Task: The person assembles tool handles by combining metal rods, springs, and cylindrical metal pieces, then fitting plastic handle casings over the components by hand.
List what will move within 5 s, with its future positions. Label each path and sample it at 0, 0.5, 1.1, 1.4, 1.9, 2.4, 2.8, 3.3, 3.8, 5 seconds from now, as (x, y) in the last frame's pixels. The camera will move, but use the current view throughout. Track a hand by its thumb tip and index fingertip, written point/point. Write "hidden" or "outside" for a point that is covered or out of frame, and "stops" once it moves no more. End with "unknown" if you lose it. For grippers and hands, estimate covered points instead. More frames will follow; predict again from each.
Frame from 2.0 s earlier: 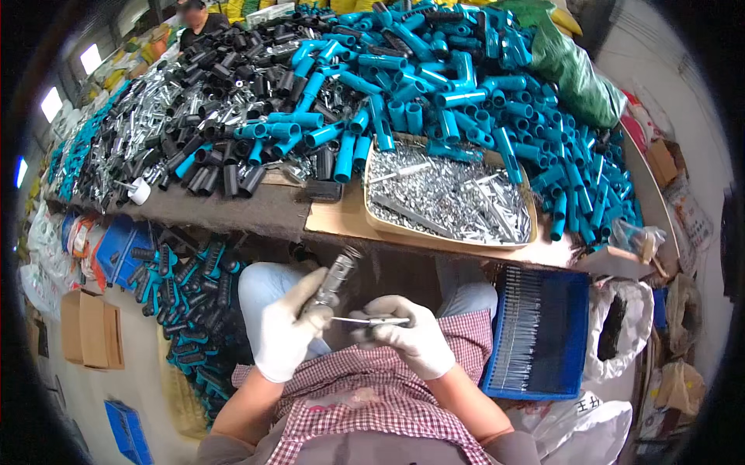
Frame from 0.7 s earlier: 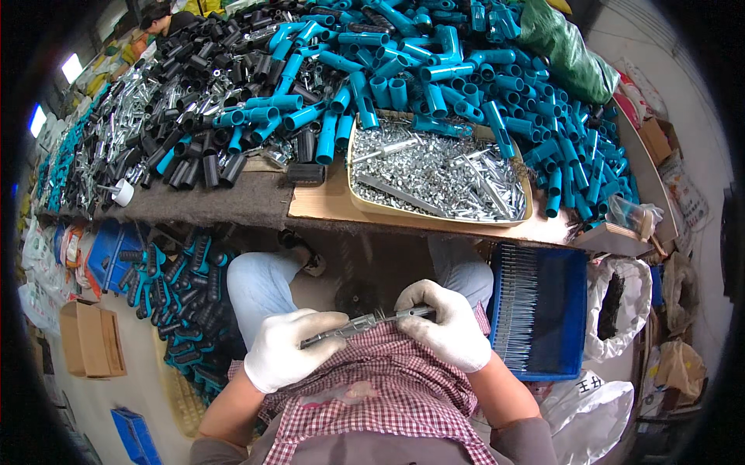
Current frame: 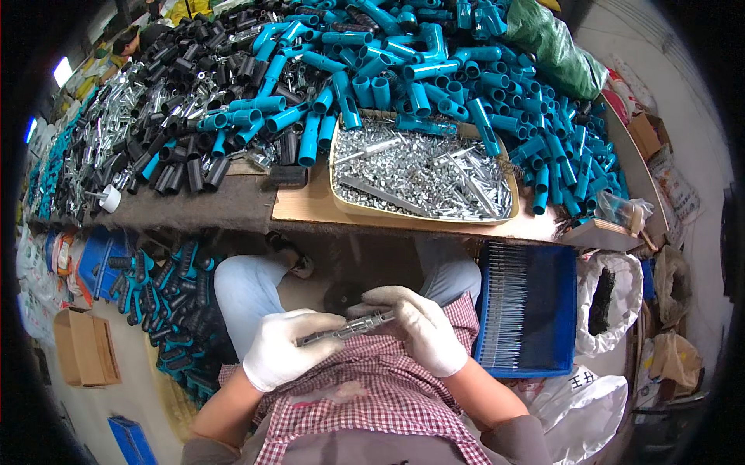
metal cylinder with spring: (343, 330) (357, 326) (350, 321) (349, 320) (340, 315) (323, 336) (318, 350) hidden hidden hidden
teal slotted tube casing: hidden hidden (549, 176) (540, 210) (415, 301) (369, 327) (361, 343) (353, 348) (363, 323) (341, 339)
left hand: (338, 345)/(337, 323) (353, 338)/(351, 319) (341, 338)/(341, 319) (338, 335)/(336, 316) (335, 329)/(331, 302) (341, 352)/(338, 318) (338, 366)/(338, 331) (365, 368)/(367, 335) (354, 351)/(352, 312) (349, 353)/(346, 327)
right hand: (402, 306)/(370, 295) (411, 305)/(382, 277) (546, 183)/(555, 178) (548, 195)/(556, 194) (420, 320)/(418, 287) (380, 340)/(372, 311) (367, 353)/(360, 321) (367, 348)/(356, 321) (467, 202)/(469, 199) (361, 337)/(360, 330)

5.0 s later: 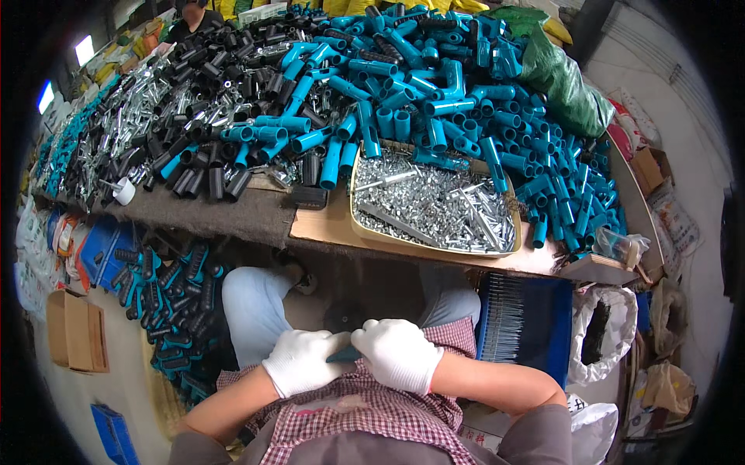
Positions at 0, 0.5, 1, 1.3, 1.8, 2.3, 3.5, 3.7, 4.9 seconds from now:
teal slotted tube casing: (346, 352) (373, 368) (347, 358) (354, 350) (361, 366) (373, 355) (357, 323) stops
left hand: (352, 366)/(351, 342) (356, 386)/(363, 355) (347, 374)/(350, 345) (349, 369)/(348, 338) (363, 380)/(364, 351) (365, 372)/(376, 341) (352, 341)/(350, 310) (351, 341)/(348, 310) (353, 336)/(354, 282)
right hand: (366, 352)/(366, 345) (372, 367)/(372, 370) (370, 350)/(367, 337) (377, 339)/(372, 330) (378, 359)/(379, 345) (380, 368)/(382, 351) (428, 195)/(426, 189) (442, 172)/(432, 167) (367, 307)/(362, 305)

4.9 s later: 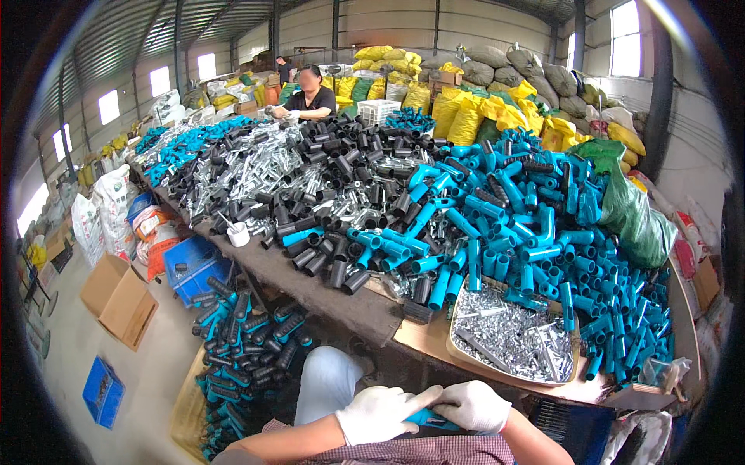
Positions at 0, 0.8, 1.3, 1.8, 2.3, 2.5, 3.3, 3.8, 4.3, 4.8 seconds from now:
metal cylinder with spring: hidden hidden hidden hidden hidden hidden (385, 420) (365, 411) (346, 402) (367, 428)
teal slotted tube casing: (428, 418) (421, 421) (432, 413) (424, 410) (426, 403) (413, 394) (415, 381) (404, 391) (357, 360) (403, 393)
black grip sleeve: (421, 289) (421, 289) (421, 289) (421, 289) (421, 289) (421, 289) (421, 289) (421, 289) (422, 285) (439, 365)
left hand: (417, 430)/(434, 389) (412, 433)/(434, 392) (420, 428)/(430, 403) (411, 425)/(418, 402) (412, 417)/(415, 401) (404, 402)/(410, 393) (404, 399)/(408, 380) (392, 405)/(400, 389) (339, 364)/(359, 363) (388, 406)/(395, 399)
right hand: (438, 410)/(434, 408) (427, 430)/(427, 417) (471, 376)/(474, 369) (493, 338)/(503, 332) (507, 329)/(509, 332) (514, 332)/(510, 328) (411, 397)/(420, 393) (399, 394)/(403, 377) (416, 311)/(420, 308) (434, 363)/(440, 335)

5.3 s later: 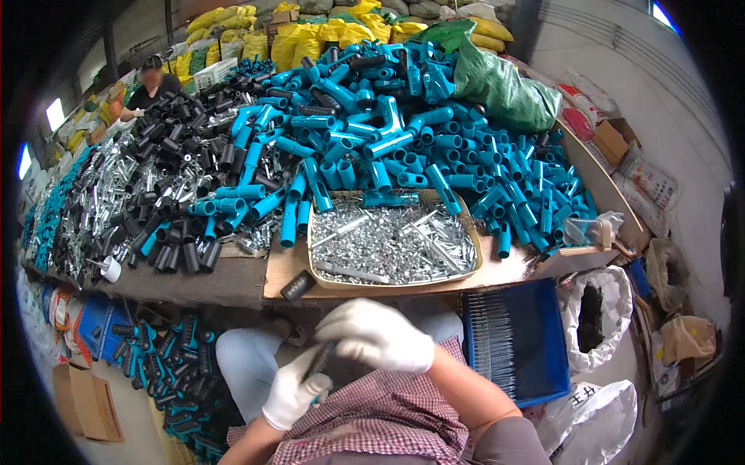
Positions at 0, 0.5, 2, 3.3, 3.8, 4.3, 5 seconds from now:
teal slotted tube casing: (317, 374) (293, 294) (284, 359) (303, 396) (316, 406) (318, 387) (306, 350)
black grip sleeve: (319, 359) (292, 294) (279, 353) (310, 395) (323, 409) (319, 390) (309, 352)
teal pistol-grip handle: hidden hidden (312, 115) (367, 372) (376, 395) (375, 380) (374, 346)
left hand: (326, 376)/(327, 348) (302, 303)/(295, 285) (290, 379)/(275, 343) (310, 418)/(313, 378) (318, 421)/(333, 394) (310, 406)/(312, 378) (292, 364)/(289, 348)
right hand: (342, 343)/(330, 326) (406, 266)/(409, 252) (309, 123)/(323, 112) (375, 390)/(345, 378) (379, 402)/(359, 388) (371, 391)/(351, 381) (388, 322)/(361, 315)

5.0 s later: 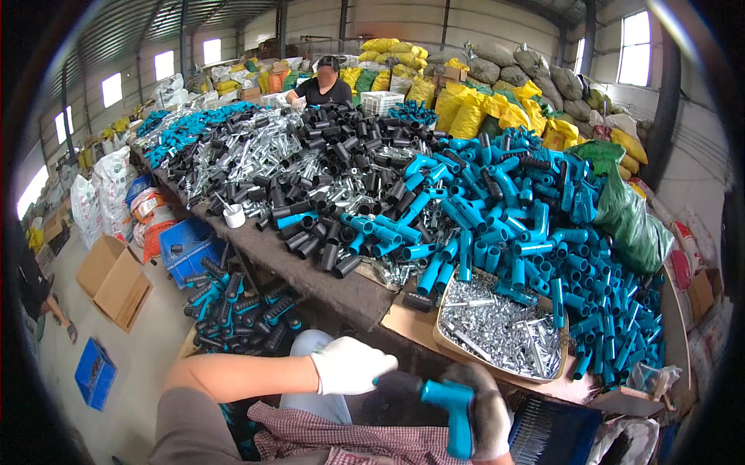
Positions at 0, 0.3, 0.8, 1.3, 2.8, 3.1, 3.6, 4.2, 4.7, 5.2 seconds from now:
metal cylinder with spring: hidden hidden hidden hidden (341, 309) (319, 290) (320, 302) (323, 316) (444, 434) (409, 424)
teal slotted tube casing: (392, 382) (385, 410) (372, 403) (369, 409) (359, 352) (349, 357) (364, 358) (380, 358) hidden hidden
black grip sleeve: (399, 385) (389, 411) (373, 403) (373, 410) (370, 376) (360, 370) (376, 368) (394, 366) hidden hidden
teal pistol-grip handle: (454, 405) (444, 419) (409, 413) (409, 416) (386, 429) (387, 408) (410, 400) (434, 391) hidden hidden
left hand: (373, 387)/(378, 374) (373, 423)/(378, 404) (368, 412)/(371, 394) (368, 418)/(370, 401) (376, 376)/(381, 371) (356, 328)/(360, 328) (364, 349)/(368, 363) (380, 340)/(383, 336) (432, 425)/(441, 414) (423, 425)/(431, 414)
right hand: (482, 389)/(458, 376) (469, 393)/(452, 389) (412, 421)/(404, 396) (405, 425)/(399, 403) (389, 411)/(367, 402) (382, 406)/(395, 384) (362, 403)/(368, 387) (395, 411)/(400, 396) (379, 410)/(383, 398) (380, 417)/(376, 402)

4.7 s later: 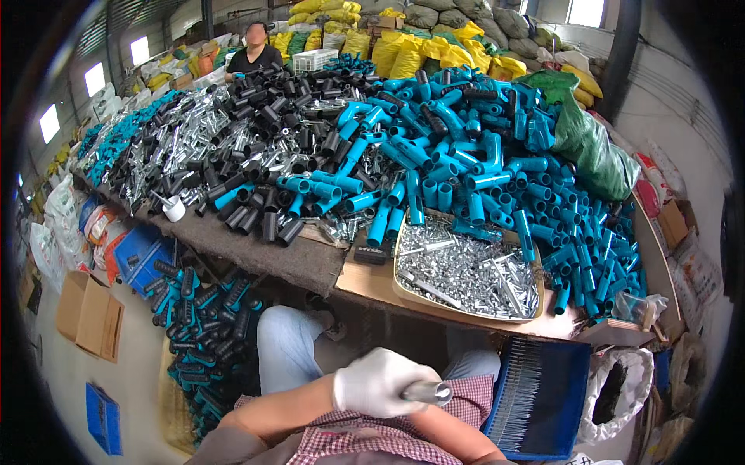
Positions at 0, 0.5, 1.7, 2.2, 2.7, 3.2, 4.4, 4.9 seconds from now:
metal cylinder with spring: (428, 393) (389, 388) (351, 358) (353, 384) (355, 382) (348, 382) (368, 380) hidden
teal slotted tube casing: hidden hidden (375, 374) (376, 381) (378, 388) (384, 393) (402, 390) hidden
teal pistol-grip handle: hidden hidden (447, 389) (445, 384) (457, 385) (464, 390) (481, 387) hidden
left hand: (411, 389)/(418, 375) (401, 390)/(406, 378) (332, 346)/(337, 341) (332, 386)/(346, 378) (340, 386)/(348, 376) (341, 389)/(349, 369) (365, 389)/(373, 372) (373, 383)/(372, 371)
right hand: (357, 377)/(359, 363) (361, 384)/(353, 369) (360, 378)/(362, 350) (369, 396)/(363, 389) (364, 394)/(360, 379) (367, 398)/(364, 379) (382, 397)/(379, 378) (385, 395)/(379, 389)

